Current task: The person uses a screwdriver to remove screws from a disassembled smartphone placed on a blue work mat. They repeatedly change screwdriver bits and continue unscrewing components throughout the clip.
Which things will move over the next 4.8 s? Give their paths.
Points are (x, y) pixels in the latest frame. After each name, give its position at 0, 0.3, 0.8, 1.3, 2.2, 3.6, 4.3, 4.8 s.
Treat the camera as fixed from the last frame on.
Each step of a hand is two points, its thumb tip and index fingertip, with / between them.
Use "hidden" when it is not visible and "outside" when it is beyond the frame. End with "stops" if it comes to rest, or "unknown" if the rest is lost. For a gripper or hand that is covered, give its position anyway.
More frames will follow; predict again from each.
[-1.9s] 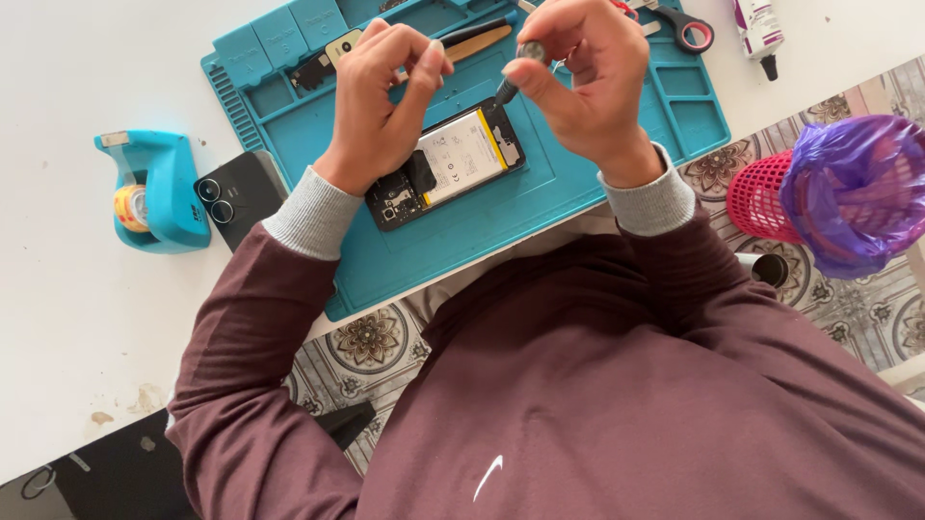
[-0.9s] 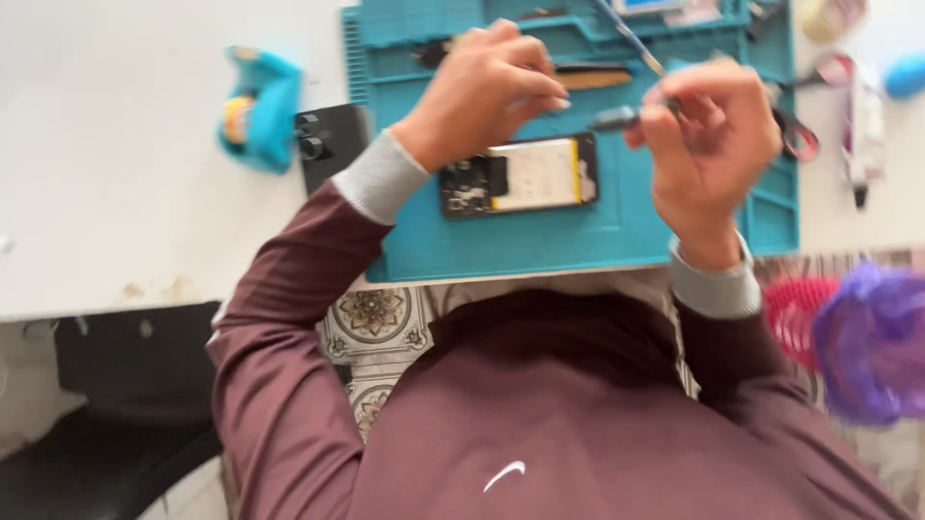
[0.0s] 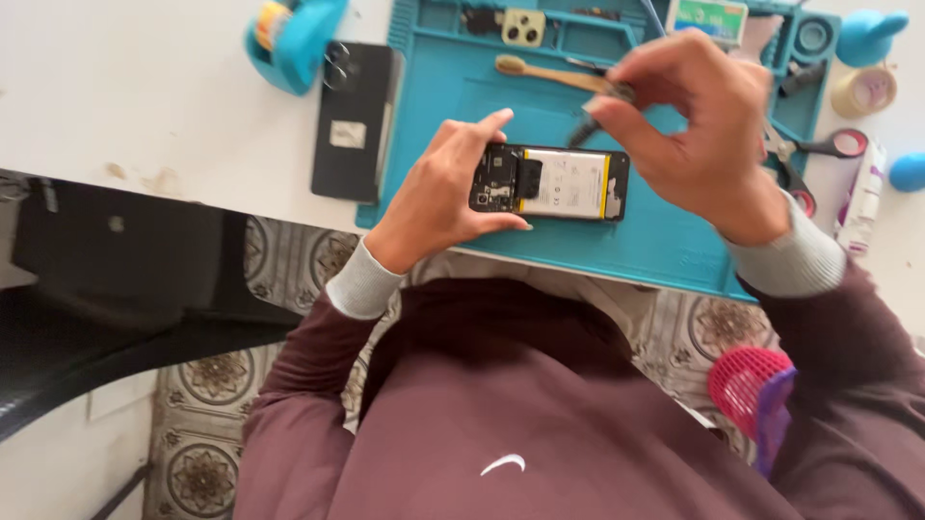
opened smartphone with exposed battery: (549, 182) (592, 181) (599, 182) (602, 182) (614, 180) (600, 182) stops
left hand: (523, 226)/(504, 108) (572, 231)/(546, 106) (583, 221)/(566, 155) (587, 227)/(581, 169) (598, 184)/(576, 97) (601, 180)/(577, 149) (597, 188)/(554, 169) (606, 200)/(563, 144)
right hand: (601, 99)/(631, 79) (596, 103)/(623, 87) (610, 100)/(640, 86) (606, 108)/(638, 90) (588, 141)/(598, 112) (581, 134)/(606, 111) (570, 148)/(599, 118) (582, 138)/(613, 108)

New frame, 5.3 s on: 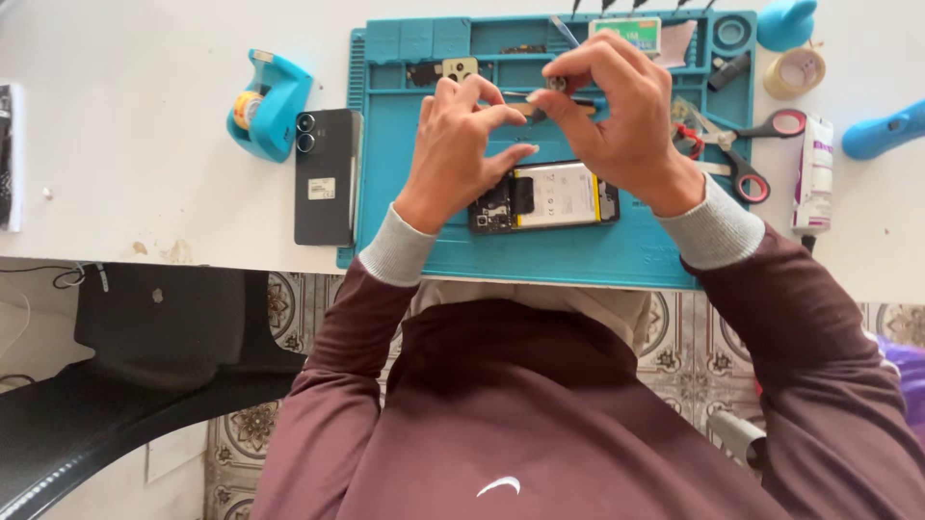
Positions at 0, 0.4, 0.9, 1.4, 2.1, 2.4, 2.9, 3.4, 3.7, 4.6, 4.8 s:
dark precision screwdriver: (548, 91) (551, 100) (561, 87) (535, 123) (507, 135) (474, 144) (492, 145) (492, 150) (499, 148) stops
left hand: (533, 151)/(518, 118) (530, 139)/(520, 133) (473, 275)/(439, 248) (448, 285)/(423, 277) (458, 203)/(429, 195) (496, 159)/(481, 135) (514, 157)/(486, 148) (498, 155)/(496, 140) (494, 167)/(482, 164) (438, 157)/(453, 202) (432, 157)/(444, 208)
right hand: (532, 97)/(555, 77) (540, 95)/(564, 75) (582, 74)/(592, 83) (548, 99)/(561, 105) (497, 122)/(517, 112) (482, 135)/(479, 117) (502, 134)/(483, 122) (494, 135)/(494, 122) (497, 140)/(500, 128) stops

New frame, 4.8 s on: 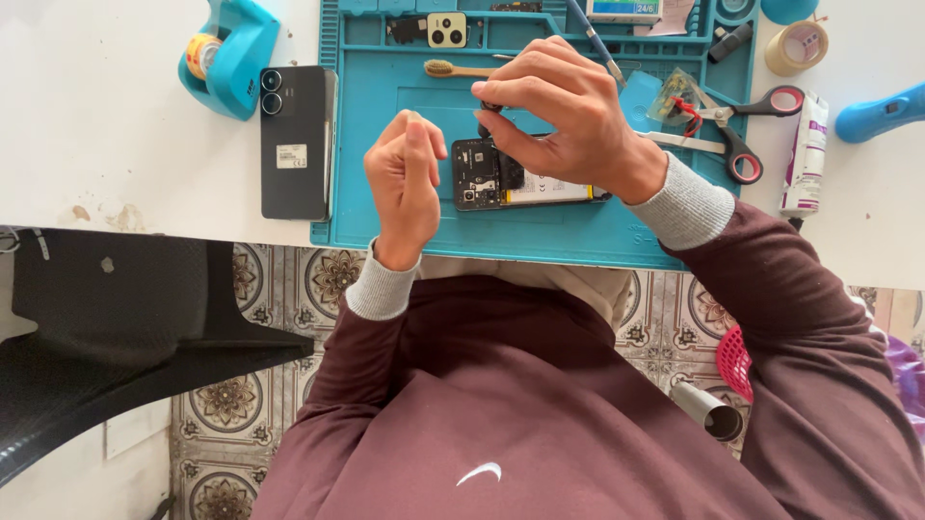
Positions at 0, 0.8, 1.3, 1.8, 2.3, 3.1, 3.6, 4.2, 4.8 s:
dark precision screwdriver: (488, 114) (514, 86) (515, 86) (529, 64) (485, 110) (465, 122) stops
left hand: (413, 123)/(426, 179) (515, 156)/(495, 130) (530, 172)/(504, 127) (532, 168)/(486, 92) (488, 145)/(470, 99) (462, 134)/(471, 116) (459, 132)/(467, 114) (467, 132)/(465, 105) (472, 128)/(453, 125)
right hand: (482, 110)/(482, 92) (512, 60)/(512, 40) (513, 59)/(514, 44) (535, 35)/(534, 16) (480, 101)/(491, 82) (473, 115)/(477, 104) (472, 111)/(480, 107) (466, 118)/(473, 103) (466, 125)/(464, 110)

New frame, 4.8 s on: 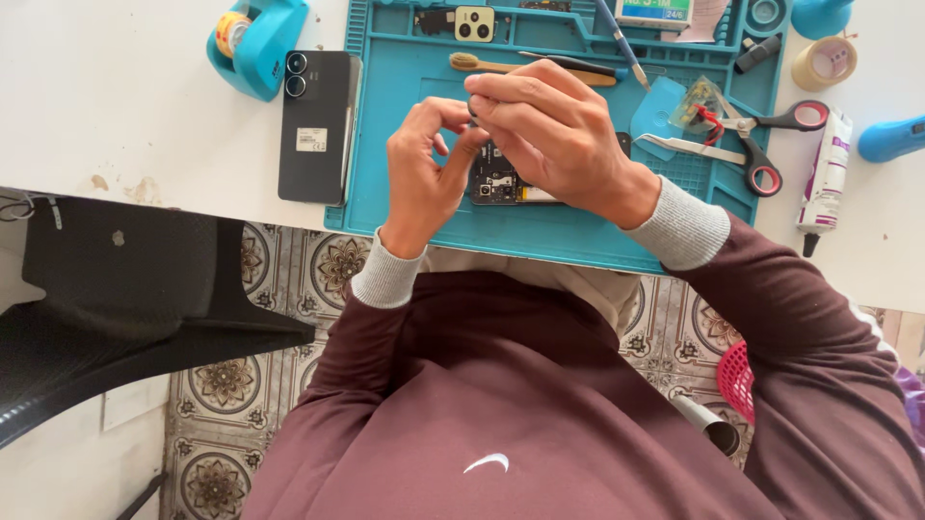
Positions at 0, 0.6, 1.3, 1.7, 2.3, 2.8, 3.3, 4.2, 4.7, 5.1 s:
dark precision screwdriver: (474, 116) (469, 122) hidden hidden (481, 123) (505, 87) (495, 99) (551, 56) (538, 80) (494, 124)
left hand: (486, 124)/(469, 121) (494, 131)/(472, 124) (515, 166)/(462, 140) (513, 158)/(452, 121) (517, 169)/(454, 162) (529, 161)/(482, 114) (519, 154)/(480, 118) (525, 135)/(517, 128) (452, 112)/(466, 97) (457, 108)/(472, 121)
right hand: (481, 121)/(480, 106) (475, 135)/(475, 119) (478, 122)/(477, 107) (475, 117)/(483, 109) (477, 121)/(485, 106) (501, 82)/(504, 45) (491, 101)/(485, 61) (567, 40)/(570, 19) (535, 72)/(559, 37) (492, 124)/(501, 94)

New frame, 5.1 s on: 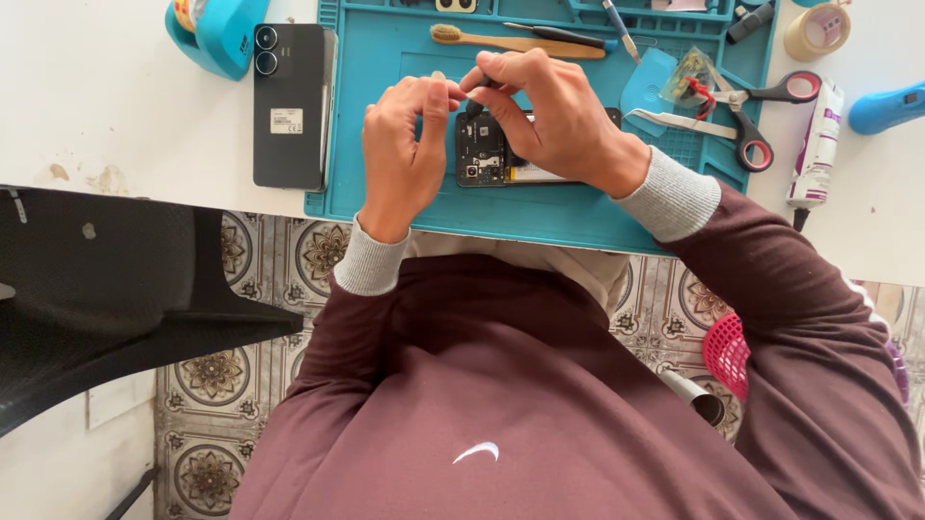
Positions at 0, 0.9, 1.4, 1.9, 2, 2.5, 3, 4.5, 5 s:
left hand: (440, 82)/(455, 97) (412, 91)/(455, 98) (406, 95)/(435, 135) (417, 94)/(451, 105) (409, 82)/(434, 114) (403, 90)/(436, 92) (416, 86)/(436, 103) (524, 79)/(504, 73) (521, 142)/(484, 112)
right hand: (476, 98)/(486, 66) (454, 117)/(466, 71) (454, 121)/(457, 113) (453, 116)/(466, 106) (454, 115)/(467, 105) (452, 124)/(462, 105) (456, 117)/(463, 82) unknown

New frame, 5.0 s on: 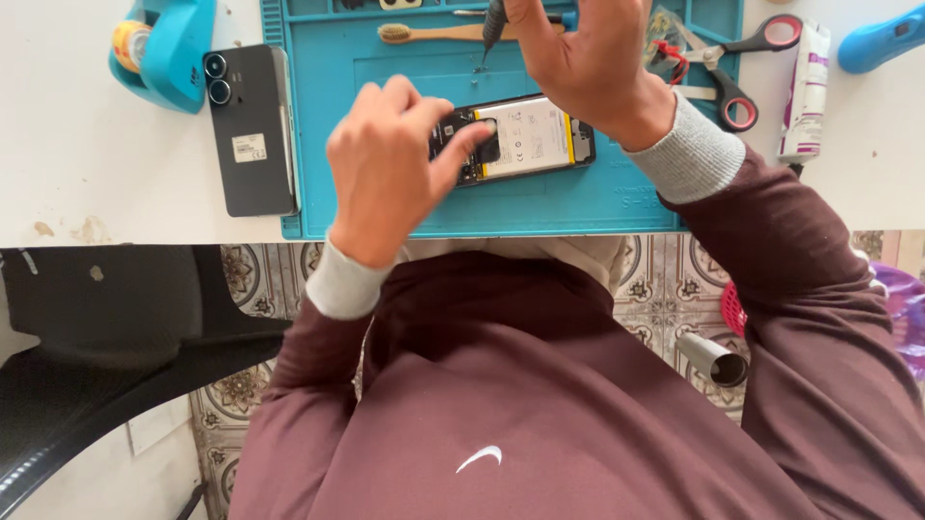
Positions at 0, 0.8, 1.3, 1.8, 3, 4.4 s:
dark precision screwdriver: hidden (455, 101) (454, 102) (451, 90) (454, 134) (463, 138)
opened smartphone with exposed battery: (510, 139) (492, 137) stops
left hand: (490, 135)/(446, 108) (508, 189)/(496, 170) (497, 189)/(475, 208) (466, 121)/(453, 88) (473, 155)/(463, 122) (466, 148)/(425, 143)

